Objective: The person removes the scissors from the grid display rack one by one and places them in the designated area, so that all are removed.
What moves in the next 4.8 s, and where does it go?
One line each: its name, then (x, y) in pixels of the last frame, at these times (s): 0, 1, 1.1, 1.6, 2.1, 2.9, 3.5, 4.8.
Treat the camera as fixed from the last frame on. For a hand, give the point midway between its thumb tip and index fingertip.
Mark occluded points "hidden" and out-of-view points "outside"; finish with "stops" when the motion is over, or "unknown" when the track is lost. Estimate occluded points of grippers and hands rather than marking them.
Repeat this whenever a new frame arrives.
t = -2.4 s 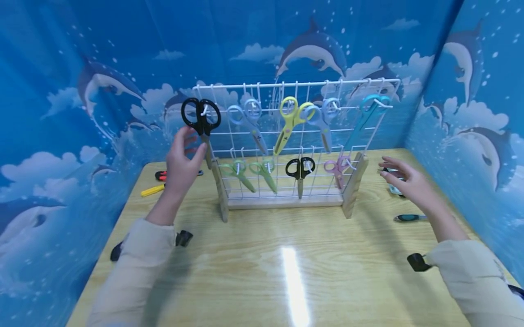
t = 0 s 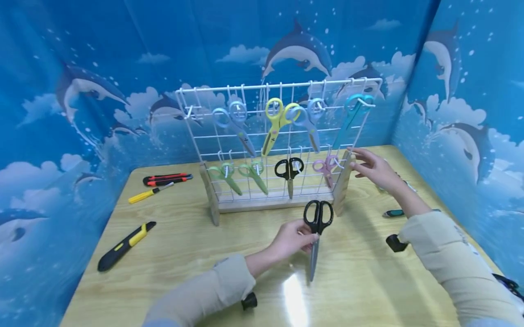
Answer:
large black-handled scissors: (316, 236) (363, 258) stops
light blue safety scissors: (238, 128) (238, 128) (238, 128) (238, 128) (238, 128) (238, 128) (238, 128) (264, 174)
left hand: (317, 238) (364, 260) (364, 260) (364, 259) (364, 259) (292, 194) (231, 137) (266, 179)

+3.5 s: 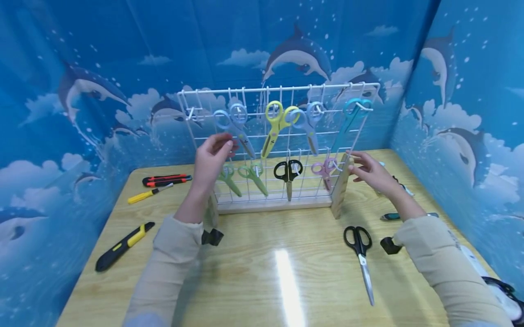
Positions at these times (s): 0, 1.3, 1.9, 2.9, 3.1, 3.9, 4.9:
light blue safety scissors: (239, 130) (263, 175) (314, 245) (335, 256) stops
left hand: (231, 138) (265, 180) (313, 246) (332, 256) (333, 254) (285, 147) (272, 136)

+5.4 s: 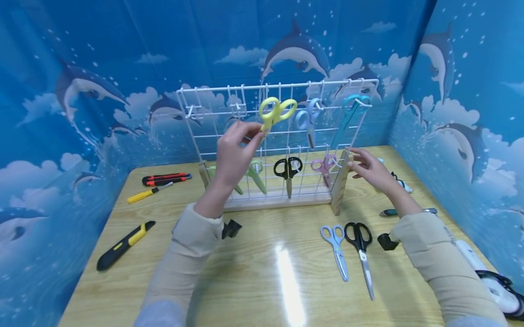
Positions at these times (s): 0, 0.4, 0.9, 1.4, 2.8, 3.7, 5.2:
yellow safety scissors: (269, 122) (277, 153) (297, 216) (303, 246) (314, 251) stops
light blue safety scissors: (309, 124) (309, 124) (309, 124) (309, 124) (309, 124) (310, 124) (278, 209)
left hand: (264, 131) (271, 163) (295, 220) (303, 250) (319, 234) (310, 133) (278, 212)

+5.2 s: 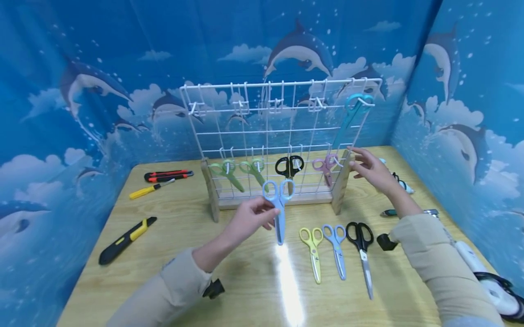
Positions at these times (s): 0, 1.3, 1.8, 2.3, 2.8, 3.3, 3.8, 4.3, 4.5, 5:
light blue safety scissors: (279, 207) (288, 250) (292, 252) stops
turquoise safety scissors: (350, 116) (350, 116) (350, 116) (350, 116) (350, 116) (352, 119) (362, 123) (355, 154) (322, 176) (252, 212)
left hand: (278, 211) (287, 251) (288, 253) (313, 204) (338, 132) (352, 123) (363, 126) (354, 161) (321, 182) (254, 216)

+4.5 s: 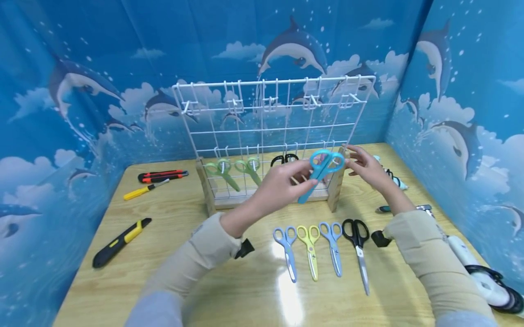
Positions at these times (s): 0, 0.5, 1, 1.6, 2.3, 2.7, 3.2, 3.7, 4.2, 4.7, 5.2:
turquoise safety scissors: (318, 174) (248, 211) (247, 249) (261, 252) stops
pink safety scissors: (322, 167) (322, 167) (322, 167) (322, 167) (322, 167) (322, 167) (323, 169) (327, 175) (323, 185) (262, 210) (225, 247)
left hand: (316, 180) (250, 216) (248, 250) (261, 254) (292, 214) (316, 183) (321, 176) (330, 177) (324, 188) (265, 213) (226, 247)

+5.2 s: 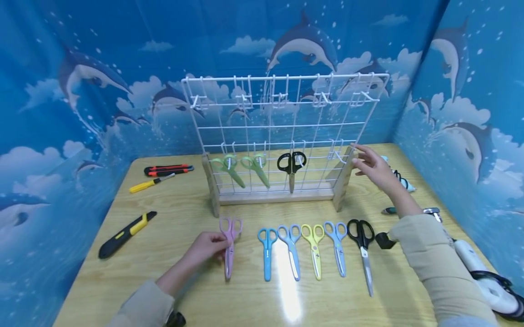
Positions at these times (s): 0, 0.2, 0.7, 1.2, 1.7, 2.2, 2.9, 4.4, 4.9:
pink safety scissors: (230, 244) (232, 249) (244, 249) (249, 251) (249, 255) stops
black-handled scissors: (292, 173) (292, 173) (292, 173) (292, 173) (292, 173) (292, 173) (295, 180) (207, 255) (216, 257)
left hand: (230, 244) (232, 251) (242, 252) (244, 253) (268, 211) (290, 183) (296, 186) (206, 258) (214, 261)

